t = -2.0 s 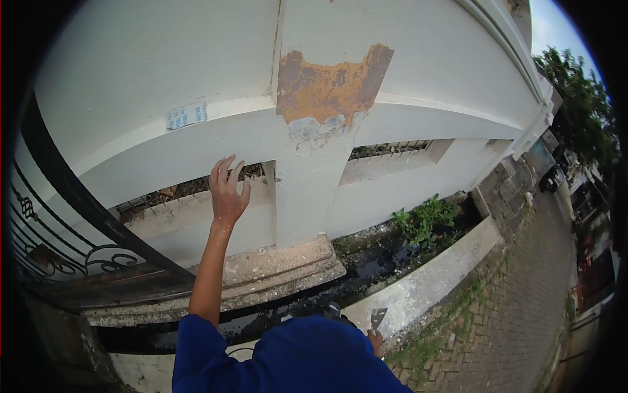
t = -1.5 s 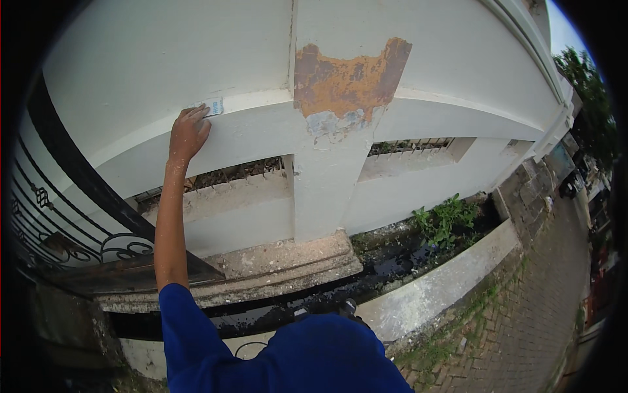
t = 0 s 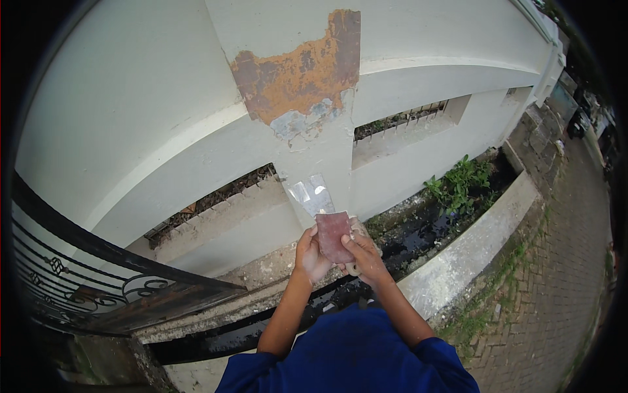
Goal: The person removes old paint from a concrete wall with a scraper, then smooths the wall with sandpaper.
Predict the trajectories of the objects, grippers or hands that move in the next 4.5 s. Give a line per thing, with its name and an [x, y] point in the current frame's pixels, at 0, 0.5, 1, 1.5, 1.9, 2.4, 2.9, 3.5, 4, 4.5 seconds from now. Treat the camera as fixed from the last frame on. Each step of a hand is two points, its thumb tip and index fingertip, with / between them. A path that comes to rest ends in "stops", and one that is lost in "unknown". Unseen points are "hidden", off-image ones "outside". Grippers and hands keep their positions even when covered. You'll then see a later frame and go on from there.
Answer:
metal paint scraper: [315, 199] [307, 198] [230, 123] [214, 115] [212, 129] [203, 133] [198, 132] [205, 134] [204, 134] [214, 65]
sandpaper sheet with blue-printed backing: [335, 236] [333, 233] [360, 141] [314, 67] [335, 58] [321, 50] [306, 74] [284, 96] [352, 47] [287, 104]
left hand: [313, 226]/[335, 216] [322, 228]/[336, 219] [214, 140]/[215, 119] [193, 131]/[198, 101] [198, 132]/[199, 108] [201, 131]/[191, 110] [186, 132]/[191, 110] [191, 134]/[197, 108] [195, 128]/[197, 110] [221, 86]/[224, 86]
right hand: [345, 235]/[335, 243] [341, 239]/[332, 244] [366, 150]/[364, 137] [310, 90]/[306, 75] [325, 76]/[336, 58] [302, 65]/[309, 49] [287, 94]/[285, 78] [266, 118]/[262, 103] [329, 55]/[335, 39] [270, 125]/[263, 112]

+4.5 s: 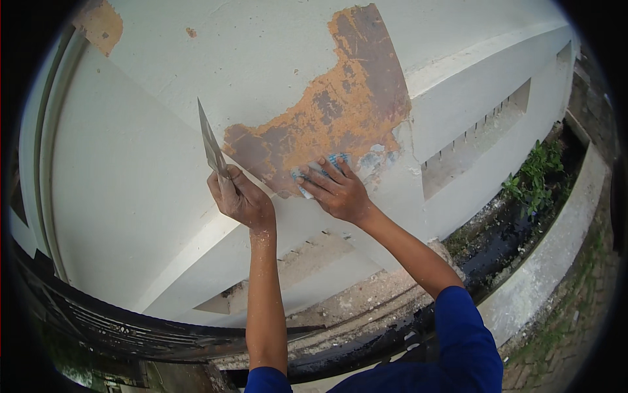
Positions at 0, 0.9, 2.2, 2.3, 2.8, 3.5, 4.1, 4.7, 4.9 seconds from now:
metal paint scraper: [213, 147] [206, 144] [213, 138] [211, 138] [200, 145] [199, 130] [192, 146] [191, 149] [196, 148]
sandpaper sheet with blue-printed backing: [321, 174] [355, 86] [397, 96] [377, 100] [332, 150] [344, 152] [339, 120] [360, 10] [356, 142]
left hand: [229, 172]/[237, 167] [275, 149]/[226, 149] [256, 165]/[227, 159] [253, 167]/[232, 160] [242, 168]/[223, 162] [262, 154]/[225, 138] [266, 157]/[231, 136] [265, 157]/[226, 142] [264, 159]/[226, 145]
right hand: [312, 191]/[299, 180] [323, 132]/[312, 111] [347, 139]/[339, 119] [339, 137]/[330, 117] [333, 151]/[321, 135] [335, 159]/[320, 145] [331, 145]/[318, 128] [331, 62]/[322, 40] [337, 144]/[326, 129]

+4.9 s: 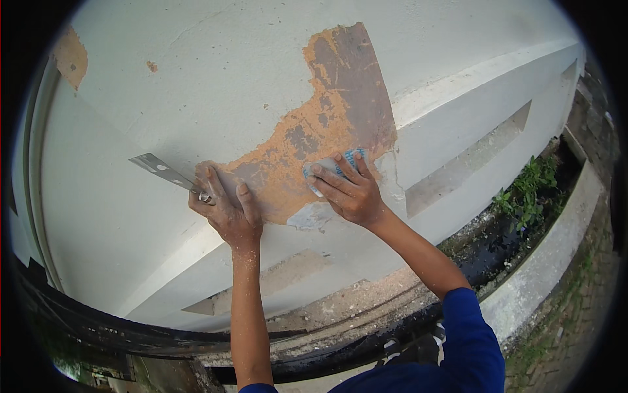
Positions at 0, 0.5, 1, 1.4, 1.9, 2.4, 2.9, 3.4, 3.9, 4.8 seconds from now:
metal paint scraper: [170, 174] [162, 179] [168, 173] [166, 165] [186, 160] [186, 164] [171, 173] [163, 183] [155, 195] [168, 186]
sandpaper sheet with blue-printed backing: [334, 170] [367, 92] [323, 212] [307, 209] [365, 137] [271, 219] [332, 125] [286, 224] [227, 153] [275, 213]
left hand: [238, 186]/[200, 170] [232, 188]/[196, 170] [232, 185]/[193, 169] [230, 183]/[191, 166] [227, 197]/[210, 179] [222, 201]/[213, 180] [213, 216]/[199, 186] [208, 221]/[190, 192] [204, 223]/[183, 194] [212, 218]/[193, 193]
right hand: [313, 171]/[302, 157] [335, 148]/[327, 129] [313, 214]/[307, 202] [309, 206]/[303, 191] [317, 173]/[313, 157] [285, 212]/[275, 200] [290, 164]/[278, 146] [271, 234]/[258, 225] [228, 197]/[209, 181] [268, 221]/[253, 212]

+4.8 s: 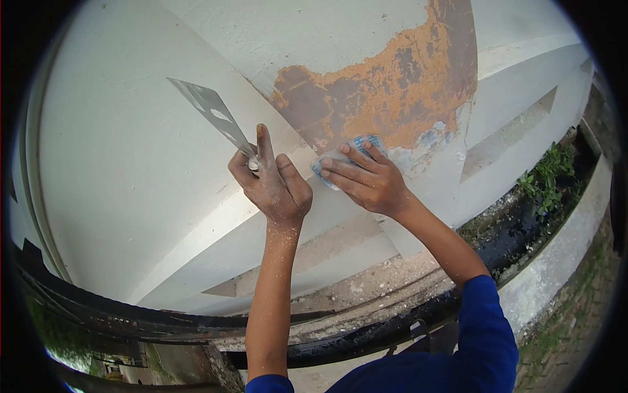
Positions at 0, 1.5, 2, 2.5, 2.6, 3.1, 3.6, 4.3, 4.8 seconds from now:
metal paint scraper: [217, 117] [208, 122] [217, 120] [255, 101] [250, 99] [258, 104] [231, 113] [226, 120] [247, 112]
sandpaper sheet with blue-printed backing: [348, 160] [462, 92] [376, 135] [427, 96] [473, 65] [353, 142] [474, 32] [476, 59] [352, 153]
left hand: [273, 162]/[253, 126] [278, 153]/[254, 121] [281, 153]/[260, 120] [302, 146]/[282, 118] [298, 147]/[272, 120] [296, 151]/[274, 123] [284, 157]/[262, 128] [299, 160]/[257, 125] [297, 157]/[269, 129]
right hand: [337, 171]/[322, 158] [397, 130]/[396, 110] [370, 153]/[366, 133] [413, 109]/[414, 87] [421, 87]/[429, 63] [348, 148]/[337, 129] [395, 72]/[395, 44] [412, 91]/[411, 68] [348, 150]/[339, 130]

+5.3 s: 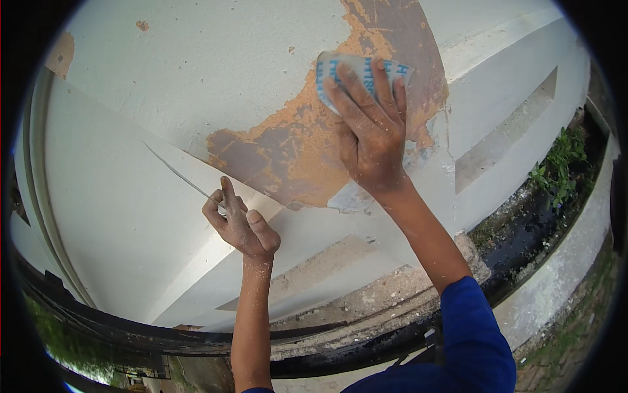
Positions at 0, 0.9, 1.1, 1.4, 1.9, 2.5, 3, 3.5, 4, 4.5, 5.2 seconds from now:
metal paint scraper: [185, 178] [193, 170] [191, 173] [181, 178] [190, 172] [187, 170] [180, 178] [193, 168] [196, 175] [204, 170] [162, 196]
sandpaper sheet with blue-printed backing: [360, 83] [359, 140] [409, 44] [429, 31] [340, 157] [406, 98] [362, 145] [395, 90] [315, 163] [376, 76] [309, 125]
left hand: [249, 209]/[220, 175] [251, 203]/[226, 172] [249, 205]/[224, 175] [249, 204]/[222, 174] [250, 204]/[226, 176] [247, 199]/[226, 171] [247, 199]/[224, 174] [246, 201]/[230, 174] [243, 209]/[223, 178] [239, 206]/[217, 178] [220, 211]/[195, 189]
right hand: [334, 131]/[322, 111] [319, 162]/[319, 121] [312, 125]/[345, 58] [319, 127]/[360, 56] [296, 184]/[322, 118] [331, 151]/[386, 94] [316, 176]/[357, 115] [315, 158]/[352, 100] [312, 201]/[301, 150] [337, 147]/[331, 91] unknown

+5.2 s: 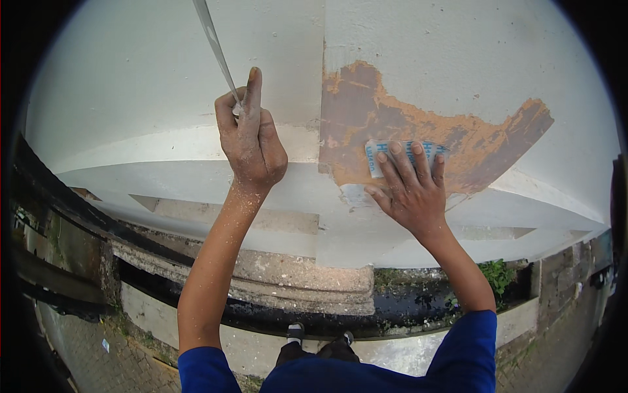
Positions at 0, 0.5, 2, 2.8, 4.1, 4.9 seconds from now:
metal paint scraper: [215, 44] [225, 43] [206, 56] [219, 36] [289, 48] [269, 50]
sandpaper sheet with blue-printed backing: [412, 128] [357, 115] [357, 122] [345, 176] [439, 186] [404, 190]
left hand: [260, 112]/[256, 69] [262, 107]/[258, 65] [258, 116]/[252, 69] [268, 108]/[264, 61] [319, 122]/[300, 78] [313, 122]/[290, 78]

